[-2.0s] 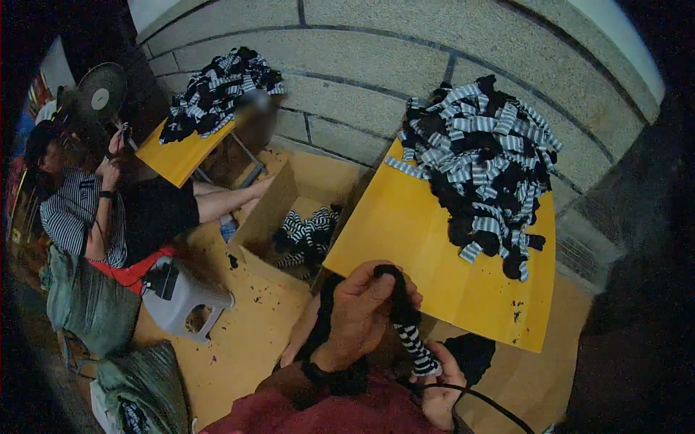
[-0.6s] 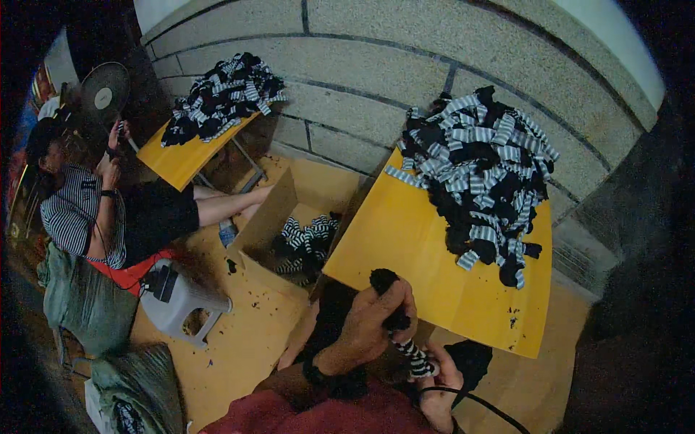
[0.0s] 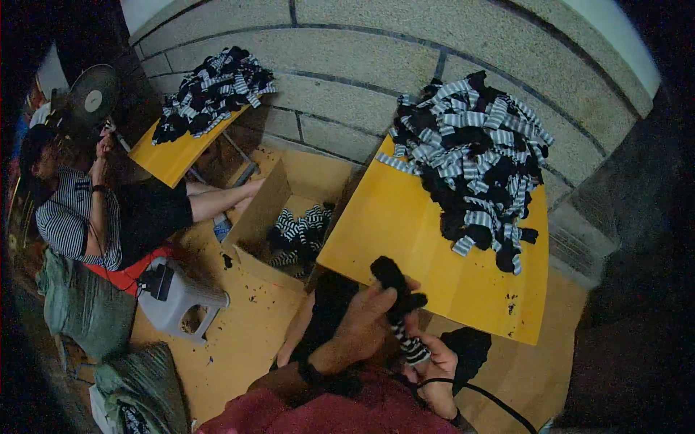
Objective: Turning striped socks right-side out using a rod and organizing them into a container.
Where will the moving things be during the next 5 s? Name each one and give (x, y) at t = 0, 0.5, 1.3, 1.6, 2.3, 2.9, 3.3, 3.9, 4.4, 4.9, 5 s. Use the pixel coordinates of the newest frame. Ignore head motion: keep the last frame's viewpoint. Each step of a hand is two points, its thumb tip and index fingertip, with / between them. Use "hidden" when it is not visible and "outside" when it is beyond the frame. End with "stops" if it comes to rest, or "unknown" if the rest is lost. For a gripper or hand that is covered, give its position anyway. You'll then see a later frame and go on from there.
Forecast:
black-and-white striped sock: (399, 317) (390, 300) (394, 317) (395, 337) (388, 312) (381, 281) (384, 291) (399, 302) (395, 317) (395, 309) (392, 309)
left hand: (403, 303)/(413, 291) (384, 272)/(396, 272) (375, 280)/(382, 263) (393, 310)/(401, 300) (390, 295)/(400, 288) (375, 264)/(383, 261) (380, 268)/(387, 271) (400, 287)/(404, 275) (397, 288)/(406, 297) (396, 286)/(408, 285) (376, 269)/(389, 266)
right hand: (412, 353)/(411, 336) (419, 351)/(420, 334) (418, 361)/(420, 345) (416, 370)/(420, 353) (405, 354)/(407, 334) (410, 340)/(414, 321) (415, 342)/(423, 318) (414, 342)/(422, 319) (411, 348)/(421, 322) (410, 346)/(403, 324) (412, 347)/(405, 325)

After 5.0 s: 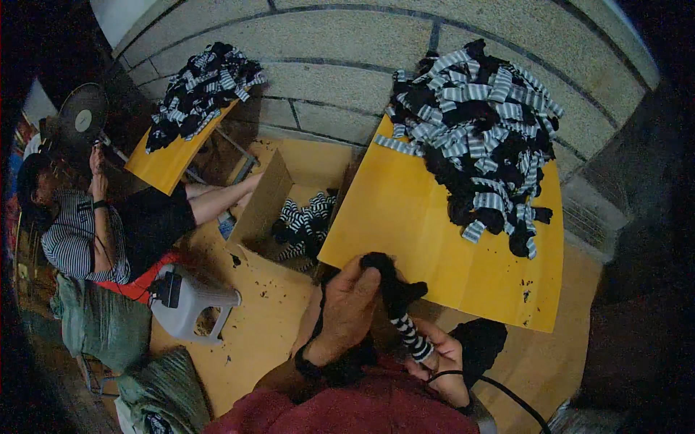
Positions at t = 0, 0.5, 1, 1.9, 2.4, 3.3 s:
black-and-white striped sock: (397, 311) (399, 323) (393, 311) (413, 295) (403, 327) (341, 241)
left hand: (377, 271)/(391, 266) (394, 283)/(403, 306) (393, 281)/(403, 279) (400, 294)/(395, 287) (389, 275)/(403, 290) (315, 223)/(321, 217)
right hand: (421, 349)/(414, 324) (427, 346)/(435, 320) (415, 350)/(410, 327) (431, 348)/(431, 325) (414, 351)/(410, 332) (471, 318)/(471, 313)

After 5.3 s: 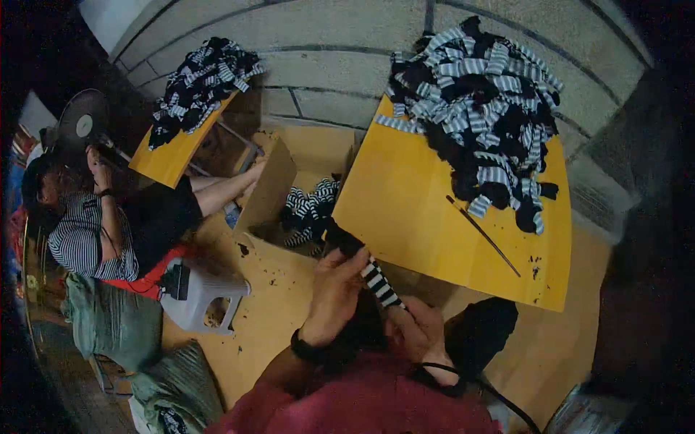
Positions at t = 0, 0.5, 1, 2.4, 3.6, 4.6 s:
black-and-white striped sock: (368, 268) (337, 294) (279, 221) hidden hidden hidden
inside-out gray striped sock: (484, 201) (484, 201) (484, 201) (426, 273) (450, 289) (451, 313)
left hand: (362, 253)/(366, 247) (309, 240)/(319, 247) (260, 205)/(268, 206) (425, 256)/(430, 251) (448, 306)/(449, 293) (451, 337)/(450, 330)
right hand: (393, 310)/(391, 311) (353, 317)/(357, 320) (472, 239)/(471, 233) (436, 302)/(437, 288) (458, 312)/(464, 301) (459, 337)/(460, 331)

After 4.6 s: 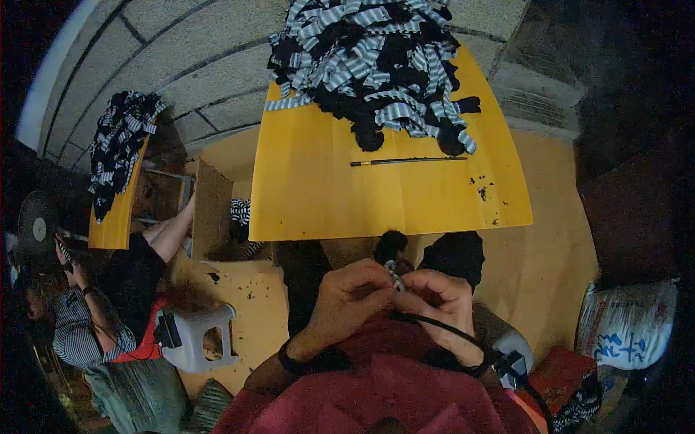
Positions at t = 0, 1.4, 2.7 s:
left hand: (393, 296)/(389, 289) (386, 285)/(384, 279) (381, 292)/(376, 281)

